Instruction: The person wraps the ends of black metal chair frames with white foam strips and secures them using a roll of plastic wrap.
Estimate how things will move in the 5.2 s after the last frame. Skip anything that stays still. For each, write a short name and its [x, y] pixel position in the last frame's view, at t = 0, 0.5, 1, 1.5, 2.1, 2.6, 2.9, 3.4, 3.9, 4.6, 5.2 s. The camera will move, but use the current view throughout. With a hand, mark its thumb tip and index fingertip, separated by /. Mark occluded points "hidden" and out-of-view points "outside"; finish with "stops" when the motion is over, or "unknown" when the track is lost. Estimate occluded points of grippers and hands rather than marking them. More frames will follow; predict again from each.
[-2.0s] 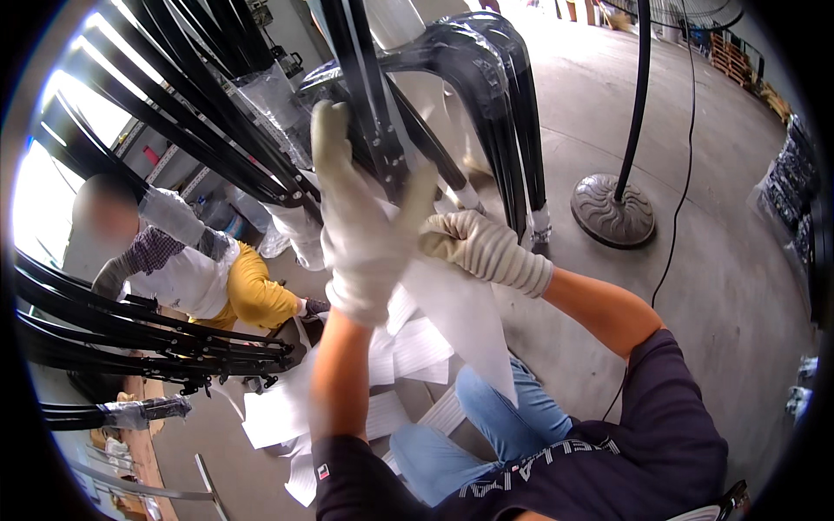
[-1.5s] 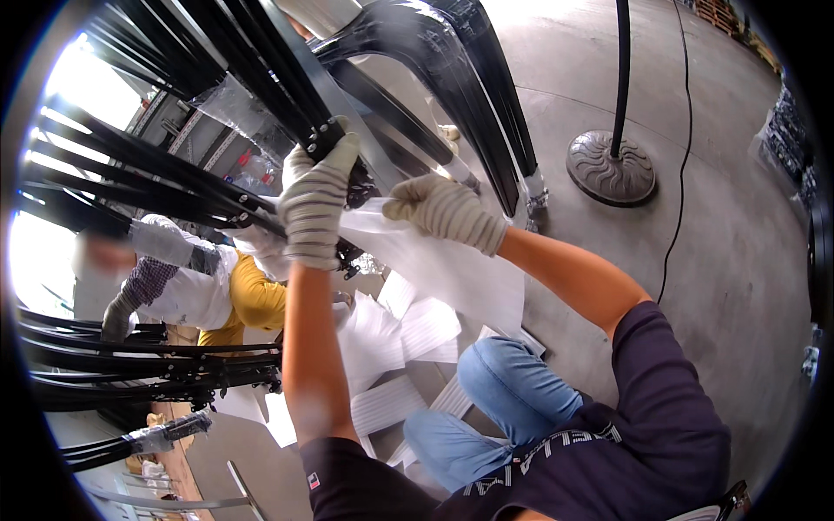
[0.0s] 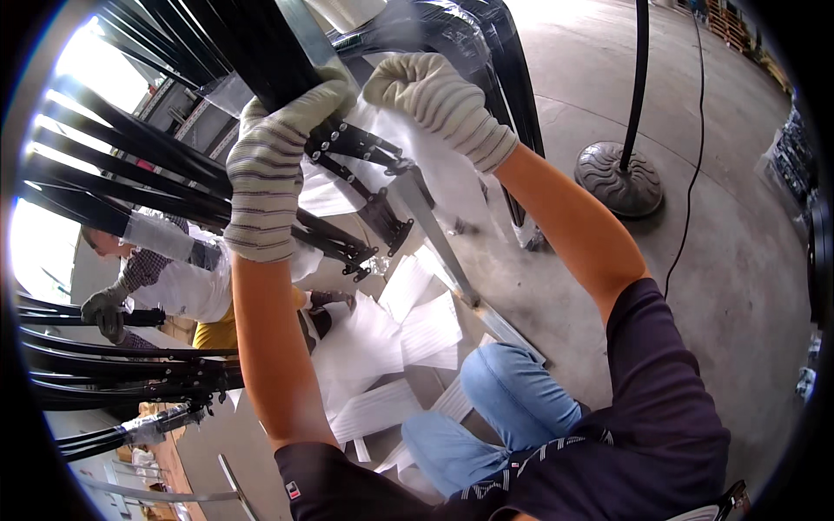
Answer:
white foam strip: [414, 156] [404, 190] [391, 171] [357, 221] [379, 176] [394, 220] [379, 233] [422, 233] [410, 263] [373, 323] [281, 292]
bundle of black metal chair frames: [267, 59] [228, 135] [199, 144] [202, 164] [235, 148] [226, 150] [195, 122] [177, 148] [181, 153] [191, 167] [226, 117]
left hand: [338, 85]/[333, 76] [284, 191]/[178, 207] [303, 154]/[196, 150] [296, 192]/[191, 239] [320, 209]/[209, 228] [231, 207]/[208, 175] [244, 136]/[191, 174] [265, 139]/[162, 186] [257, 124]/[137, 171] [260, 168]/[146, 189] [243, 220]/[212, 181]
right hand: [358, 95]/[367, 88] [328, 112]/[332, 109] [353, 107]/[354, 110] [307, 126]/[313, 161] [334, 85]/[322, 87] [287, 148]/[278, 143] [271, 174]/[285, 154] [306, 180]/[315, 165] [288, 172]/[302, 171] [279, 236]/[282, 225] [280, 215]/[252, 165]

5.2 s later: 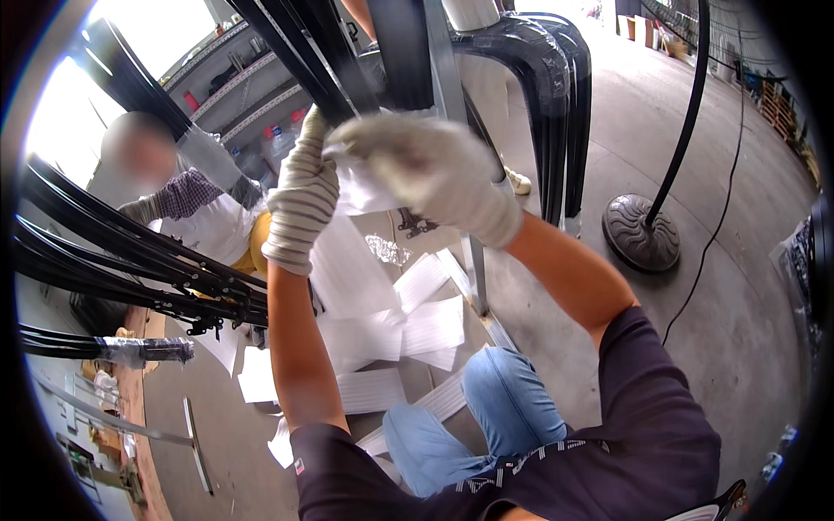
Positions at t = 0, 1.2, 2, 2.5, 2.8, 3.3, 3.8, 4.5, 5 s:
white foam strip: [352, 234] [404, 166] [401, 178] [412, 176] [407, 174] [416, 165] [446, 164] [427, 170] [427, 169]
bundle of black metal chair frames: [352, 59] [377, 12] [351, 51] [349, 46] [340, 45] [331, 37] [327, 18] [294, 11] outside
left hand: [328, 158]/[315, 111] [384, 101]/[392, 99] [414, 76]/[433, 69] [362, 83]/[387, 74] [386, 81]/[419, 76] [341, 103]/[366, 95] [422, 151]/[381, 113] [390, 117]/[398, 106] [374, 103]/[347, 59]
right hand: [382, 161]/[371, 109] [341, 91]/[407, 35] [439, 173]/[420, 146] [483, 106]/[449, 125] [496, 145]/[470, 160] [501, 137]/[499, 135] [500, 165]/[489, 152] [477, 169]/[471, 157] [476, 194]/[464, 183]

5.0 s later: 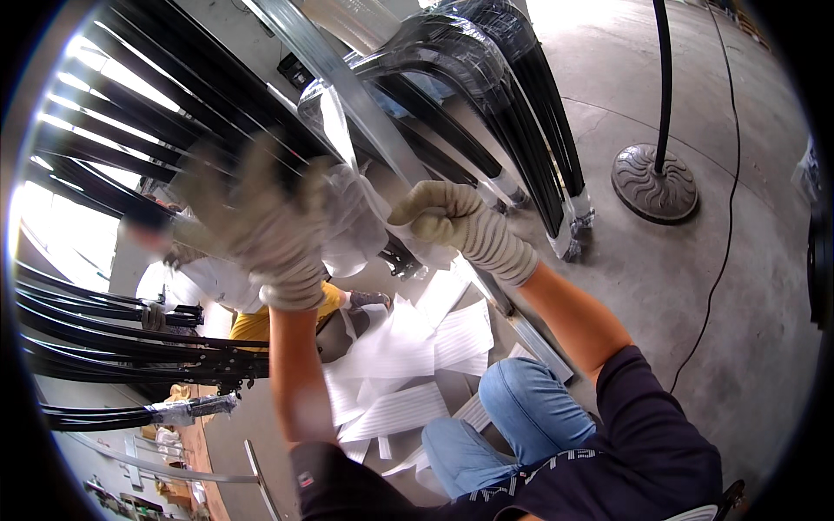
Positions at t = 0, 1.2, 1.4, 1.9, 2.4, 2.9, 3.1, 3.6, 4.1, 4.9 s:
white foam strip: [354, 219] [348, 206] [330, 224] [348, 214] [354, 204] [342, 230] [338, 231] [357, 219] [359, 217] [348, 215]
bundle of black metal chair frames: [195, 111] [292, 119] [217, 124] [260, 110] [277, 100] [246, 110] [216, 116] [230, 98] [233, 86] [267, 104]
roll of plastic wrap: [354, 21] [354, 21] [354, 21] [354, 21] [354, 21] [354, 21] [354, 21] [355, 19] [464, 96] [398, 254]
left hand: [285, 176]/[237, 154] [361, 270]/[352, 252] [380, 297]/[374, 278] [400, 284]/[391, 265] [394, 270]/[383, 254] [332, 255]/[331, 257] [337, 257]/[318, 239] [339, 252]/[332, 227] [353, 253]/[335, 229] [340, 246]/[322, 240]
right hand: [412, 228]/[398, 219] [371, 291]/[351, 267] [338, 299]/[320, 283] [316, 262]/[315, 263] [313, 284]/[307, 270] [316, 206]/[316, 164] [304, 208]/[299, 190] [339, 25]/outside [490, 110]/[419, 34] [387, 289]/[377, 225]

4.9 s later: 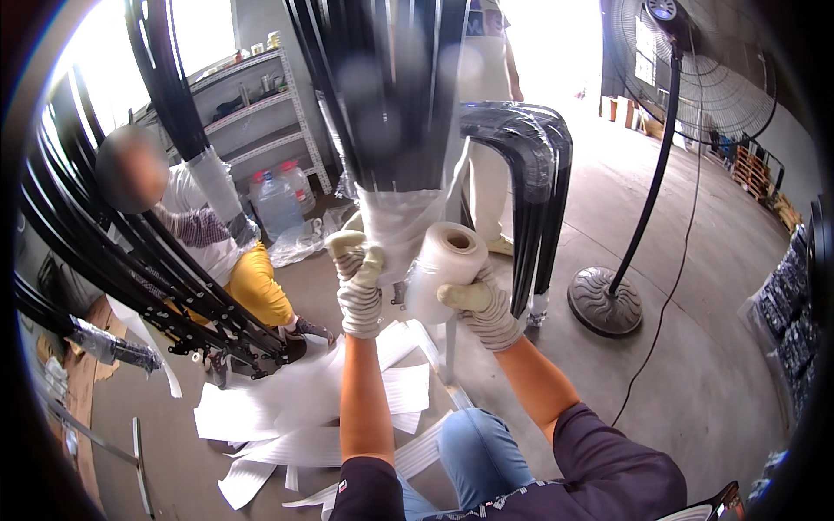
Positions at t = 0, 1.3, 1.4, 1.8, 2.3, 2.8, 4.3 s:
white foam strip: [397, 228] [372, 210] [370, 210] [376, 215] [371, 219] [378, 219] [378, 219]
bundle of black metal chair frames: [388, 104] [352, 108] [350, 112] [356, 113] [353, 118] [371, 107] [371, 107]
roll of plastic wrap: [444, 271] [411, 266] [411, 270] [420, 285] [413, 286] [405, 280] [415, 268]
left hand: [376, 251]/[362, 239] [396, 273]/[388, 238] [383, 265]/[382, 251] [385, 254]/[389, 255] [365, 244]/[372, 247] [365, 227]/[378, 235] [384, 235]/[388, 236]
right hand: [438, 292]/[438, 242] [417, 273]/[412, 235] [421, 275]/[409, 243] [440, 264]/[420, 256] [440, 259]/[417, 257] [424, 256]/[426, 240] [401, 269]/[431, 228]

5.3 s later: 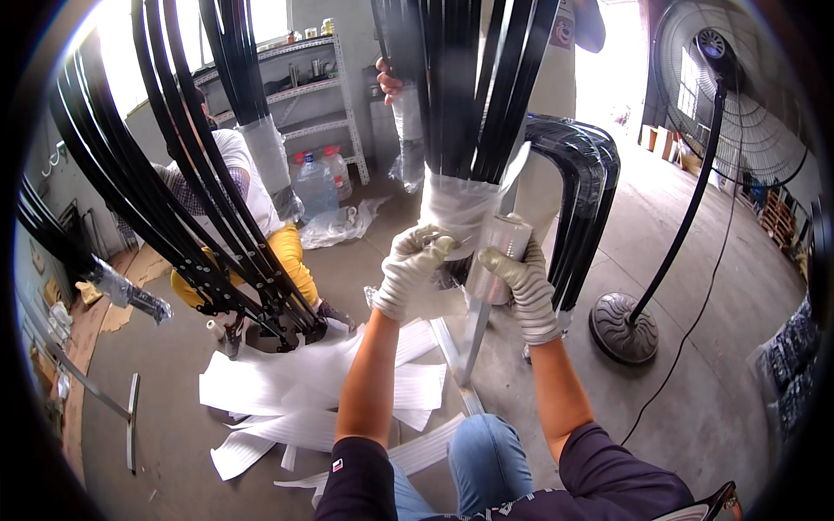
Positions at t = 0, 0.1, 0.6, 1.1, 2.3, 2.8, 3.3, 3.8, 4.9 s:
white foam strip: [460, 212] [460, 212] [460, 212] [460, 212] [460, 232] [433, 230] [427, 229] [460, 208] [450, 214]
bundle of black metal chair frames: [476, 94] [476, 94] [476, 94] [476, 94] [467, 95] [439, 92] [436, 102] [490, 87] [492, 80]
roll of plastic wrap: [496, 260] [496, 265] [498, 290] [523, 268] [507, 215] [441, 213] [380, 212] [427, 203] [407, 284]
left hand: [451, 238]/[454, 235] [444, 235]/[449, 236] [425, 229]/[432, 233] [407, 226]/[418, 234] [402, 227]/[402, 221] [389, 227]/[388, 220] [377, 217]/[378, 199] [440, 205]/[437, 191] [360, 279]/[409, 246]
right hand: [486, 255]/[504, 223] [499, 260]/[497, 233] [541, 272]/[495, 256] [534, 265]/[520, 237] [477, 225]/[511, 185] [420, 224]/[424, 186] [405, 231]/[406, 202] [484, 236]/[460, 236] [446, 238]/[459, 217]

